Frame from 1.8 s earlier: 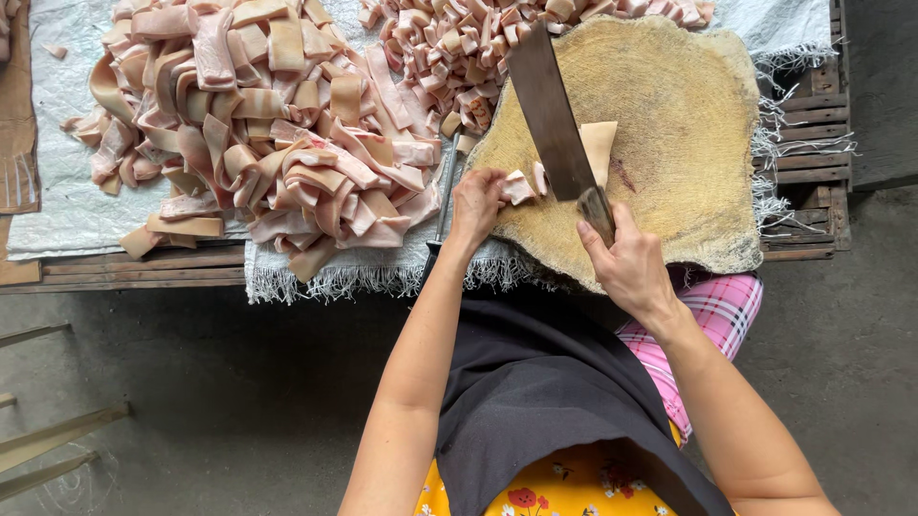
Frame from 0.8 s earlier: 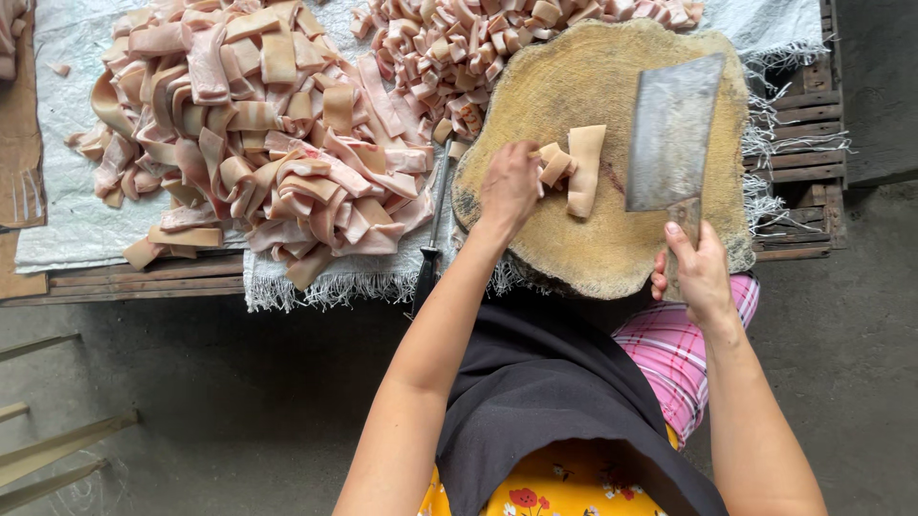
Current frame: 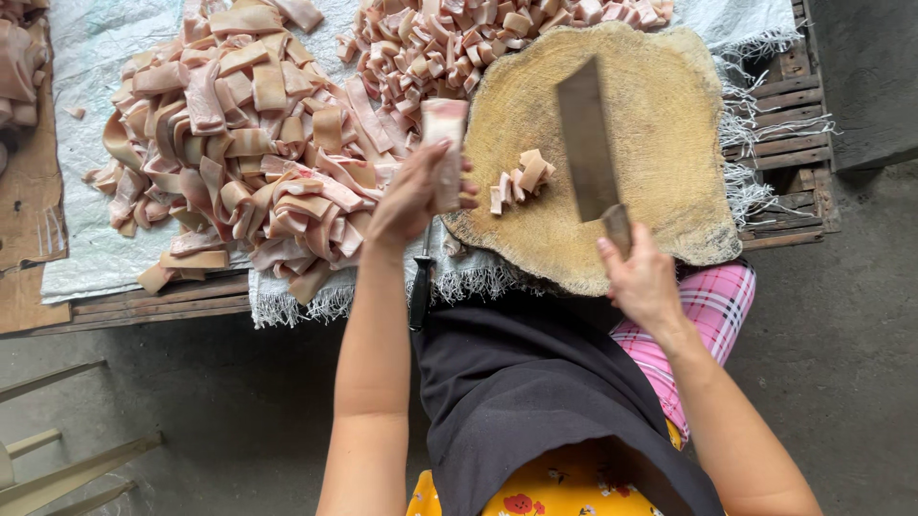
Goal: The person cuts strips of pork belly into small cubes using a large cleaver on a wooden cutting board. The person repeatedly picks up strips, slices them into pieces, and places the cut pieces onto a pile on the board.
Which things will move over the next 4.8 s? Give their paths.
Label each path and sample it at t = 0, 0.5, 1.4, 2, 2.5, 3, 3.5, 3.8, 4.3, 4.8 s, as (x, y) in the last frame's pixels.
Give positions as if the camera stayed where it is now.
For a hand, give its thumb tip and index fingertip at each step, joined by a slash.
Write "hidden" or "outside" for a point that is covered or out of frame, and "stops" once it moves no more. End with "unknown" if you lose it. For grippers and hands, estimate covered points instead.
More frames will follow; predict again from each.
large cleaver: (592, 161) (564, 185) (534, 154) (523, 172) (503, 176) (492, 169) (605, 139) (631, 154) (547, 192) (555, 208)
pork belly strip: (443, 151) (501, 185) (497, 199) (481, 210) (502, 203) (500, 206) (500, 206) (505, 209) hidden hidden
left hand: (439, 152)/(452, 157) (491, 194)/(495, 188) (471, 219)/(465, 215) (468, 215)/(464, 212) (485, 210)/(478, 209) (490, 210)/(486, 210) (489, 208)/(484, 203) (503, 212)/(494, 200) (492, 203)/(491, 214) (539, 185)/(509, 147)
right hand: (604, 242)/(618, 237) (580, 252)/(599, 244) (561, 225)/(575, 221) (554, 237)/(572, 233) (538, 247)/(557, 236) (527, 247)/(545, 233) (614, 225)/(624, 231) (637, 225)/(654, 229) (570, 262)/(590, 255) (564, 280)/(573, 267)

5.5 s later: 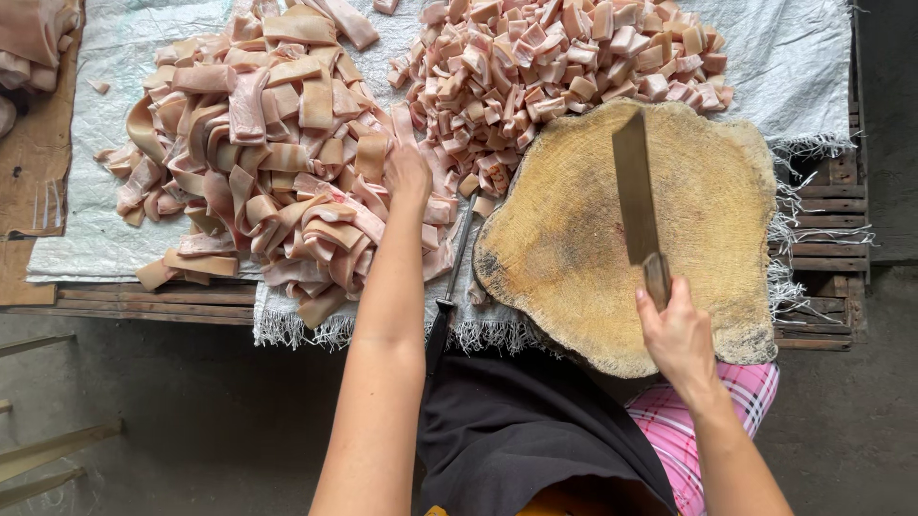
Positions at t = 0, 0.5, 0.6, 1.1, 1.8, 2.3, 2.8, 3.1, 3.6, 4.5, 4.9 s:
large cleaver: (638, 208) (627, 235) (631, 231) (635, 234) (594, 193) (617, 187) (604, 190) (564, 234) (556, 241) (537, 235) (569, 230)
pork belly strip: (403, 129) (403, 129) (405, 146) (505, 221) (538, 263) (534, 263) (541, 257) (536, 261) (538, 262) (544, 262) (522, 265)
left hand: (418, 152)/(411, 155) (428, 163)/(409, 161) (412, 152)/(406, 164) (490, 232)/(499, 221) (489, 274)/(485, 269) (490, 274)/(486, 268) (496, 271)/(493, 265) (499, 271)/(495, 264) (512, 267)/(507, 263) (508, 256)/(506, 248) (509, 266)/(505, 249)
right hand: (640, 291)/(659, 285) (631, 310)/(653, 296) (635, 311)/(657, 297) (636, 316)/(659, 300) (606, 304)/(626, 293) (614, 298)/(630, 296) (608, 304)/(626, 288) (594, 308)/(613, 303) (587, 314)/(603, 306) (570, 327)/(591, 316) (592, 316)/(602, 314)

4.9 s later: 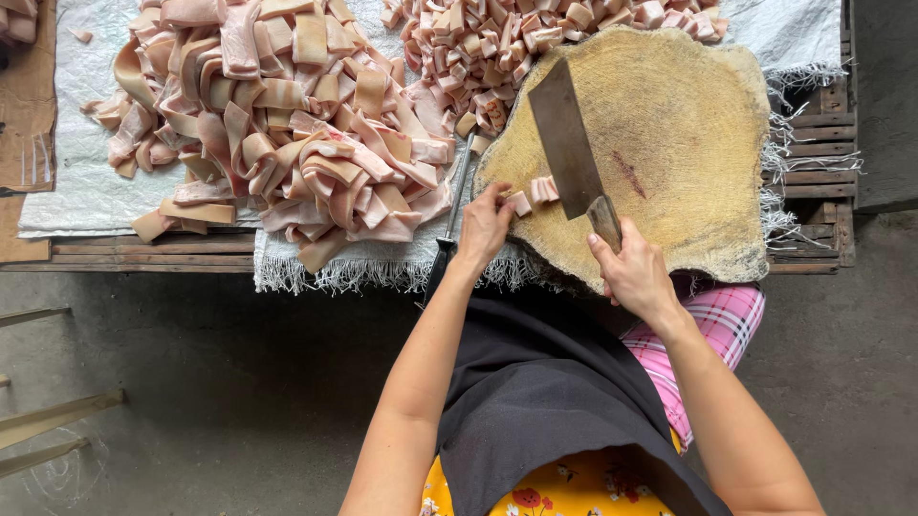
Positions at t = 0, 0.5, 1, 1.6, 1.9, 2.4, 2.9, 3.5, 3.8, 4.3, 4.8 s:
large cleaver: (571, 153) (565, 190) (613, 172) (618, 167) (620, 163) (615, 164) (605, 99) (612, 94) (572, 151) (561, 162) (547, 167)
pork belly strip: (427, 110) (427, 110) (427, 110) (433, 100) (521, 156) (553, 195) (537, 193) (533, 189) stops
left hand: (510, 201)/(505, 185) (431, 129)/(427, 114) (440, 106)/(414, 94) (433, 113)/(423, 89) (540, 197)/(528, 165) (529, 186)/(511, 176) (508, 193)/(498, 184) (511, 187)/(503, 180) stops
right hand: (592, 238)/(601, 239) (598, 264)/(614, 257) (624, 246)/(648, 242) (627, 242)/(650, 237) (629, 238)/(650, 238) (624, 243)/(651, 234) (620, 221)/(638, 211) (606, 207)/(623, 208) (601, 226)/(616, 229) (590, 237)/(605, 239) (571, 241)/(591, 236)

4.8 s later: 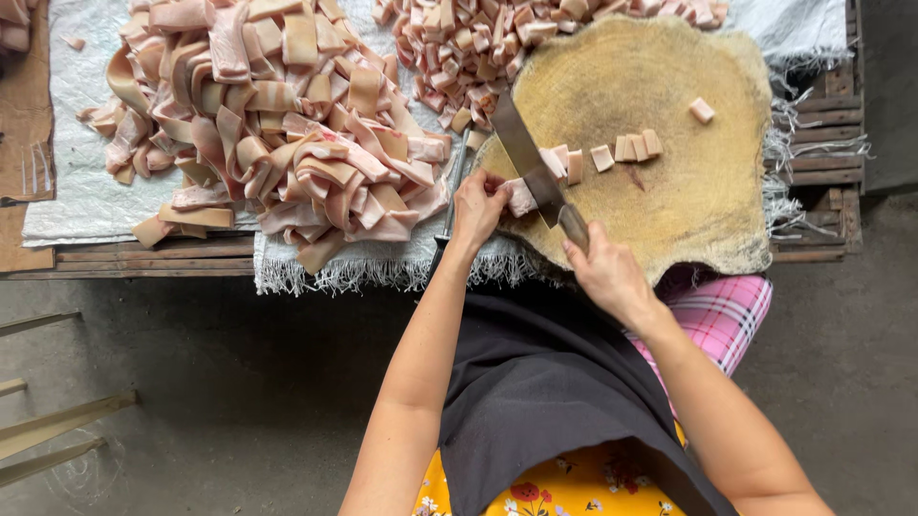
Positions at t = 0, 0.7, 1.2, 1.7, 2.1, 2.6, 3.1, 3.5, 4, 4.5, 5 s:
large cleaver: (535, 169) (514, 170) (634, 137) (520, 178) (598, 158) (606, 152) (605, 155) (591, 160) (544, 154) stops
pork belly strip: hidden hidden hidden (408, 170) (409, 174) (514, 160) (543, 206) (510, 199) (499, 201) (502, 201) (507, 198)
left hand: (504, 186)/(498, 182) (510, 184)/(502, 178) (530, 188)/(525, 163) (369, 148)/(352, 138) (384, 149)/(382, 154) (514, 156)/(504, 174) (514, 240)/(489, 237) (464, 213)/(457, 198) (456, 217)/(452, 207) (463, 215)/(460, 204) (480, 206)/(477, 195)
right hand: (563, 243)/(583, 237) (548, 246)/(571, 239) (636, 204)/(639, 211) (557, 246)/(576, 235) (609, 230)/(632, 231) (614, 232)/(638, 230) (617, 237)/(641, 239) (610, 235)/(630, 235) (569, 225)/(591, 220) stops

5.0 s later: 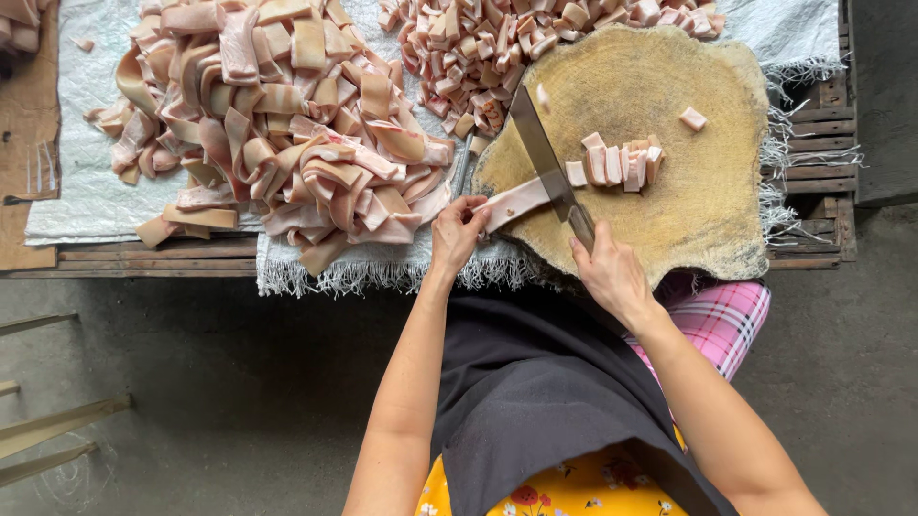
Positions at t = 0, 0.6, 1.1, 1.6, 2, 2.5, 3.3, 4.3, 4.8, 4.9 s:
large cleaver: (548, 162) (551, 164) (545, 171) (536, 168) (578, 107) (573, 151) (602, 165) (585, 129) (559, 156) (561, 120)
pork belly strip: hidden hidden hidden hidden hidden hidden (412, 159) (520, 202) (515, 203) (515, 190)
left hand: (486, 209)/(484, 199) (499, 205)/(495, 197) (510, 201)/(502, 196) (517, 194)/(512, 189) (509, 192)/(504, 178) (519, 194)/(514, 189) (395, 159)/(378, 152) (484, 208)/(480, 205) (484, 208)/(480, 202) (487, 205)/(483, 197)
right hand: (572, 235)/(593, 230) (576, 240)/(596, 237) (572, 239)/(591, 233) (567, 246)/(589, 239) (593, 230)/(610, 227) (597, 224)/(602, 230) (619, 238)/(639, 227) (613, 231)/(629, 218) (587, 226)/(601, 222) (594, 214)/(608, 206)

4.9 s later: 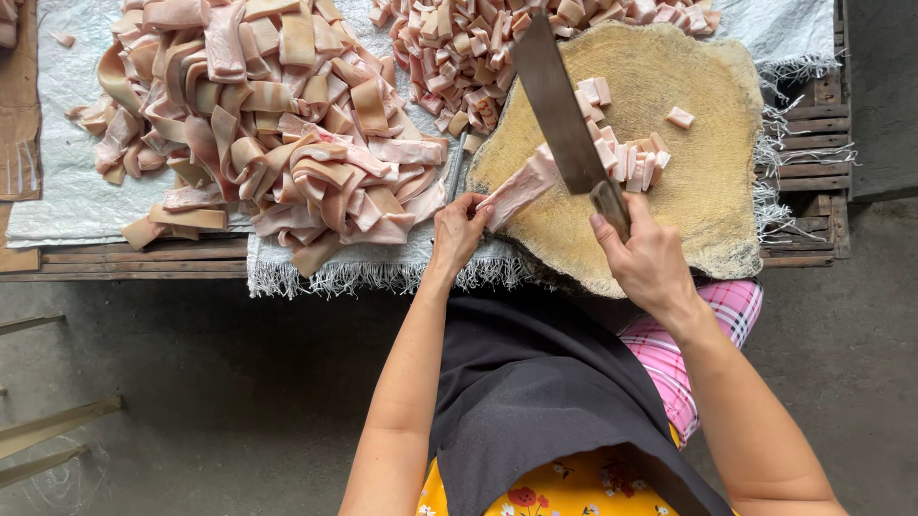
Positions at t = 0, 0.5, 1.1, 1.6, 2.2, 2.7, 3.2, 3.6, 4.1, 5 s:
large cleaver: (565, 122) (557, 128) (547, 142) (643, 92) (546, 172) (599, 104) (607, 98) (568, 163) (543, 172) (549, 143)
pork belly strip: (516, 191) (517, 199) (524, 196) (524, 203) (497, 211) (520, 193) (524, 191) (525, 197) (528, 195) (543, 197)
left hand: (488, 206)/(484, 198) (480, 207)/(477, 199) (489, 202)/(486, 196) (501, 203)/(495, 195) (473, 213)/(470, 207) (496, 195)/(489, 191) (506, 192)/(499, 190) (511, 191)/(505, 188) (516, 189)/(510, 188) (535, 195)/(529, 193)
right hand: (597, 219)/(611, 210) (578, 227)/(593, 219) (571, 232)/(593, 227) (631, 202)/(651, 197) (580, 243)/(595, 240) (598, 225)/(620, 211) (618, 215)/(630, 210) (594, 238)/(607, 240) (573, 243)/(593, 236) (577, 240)/(596, 235)

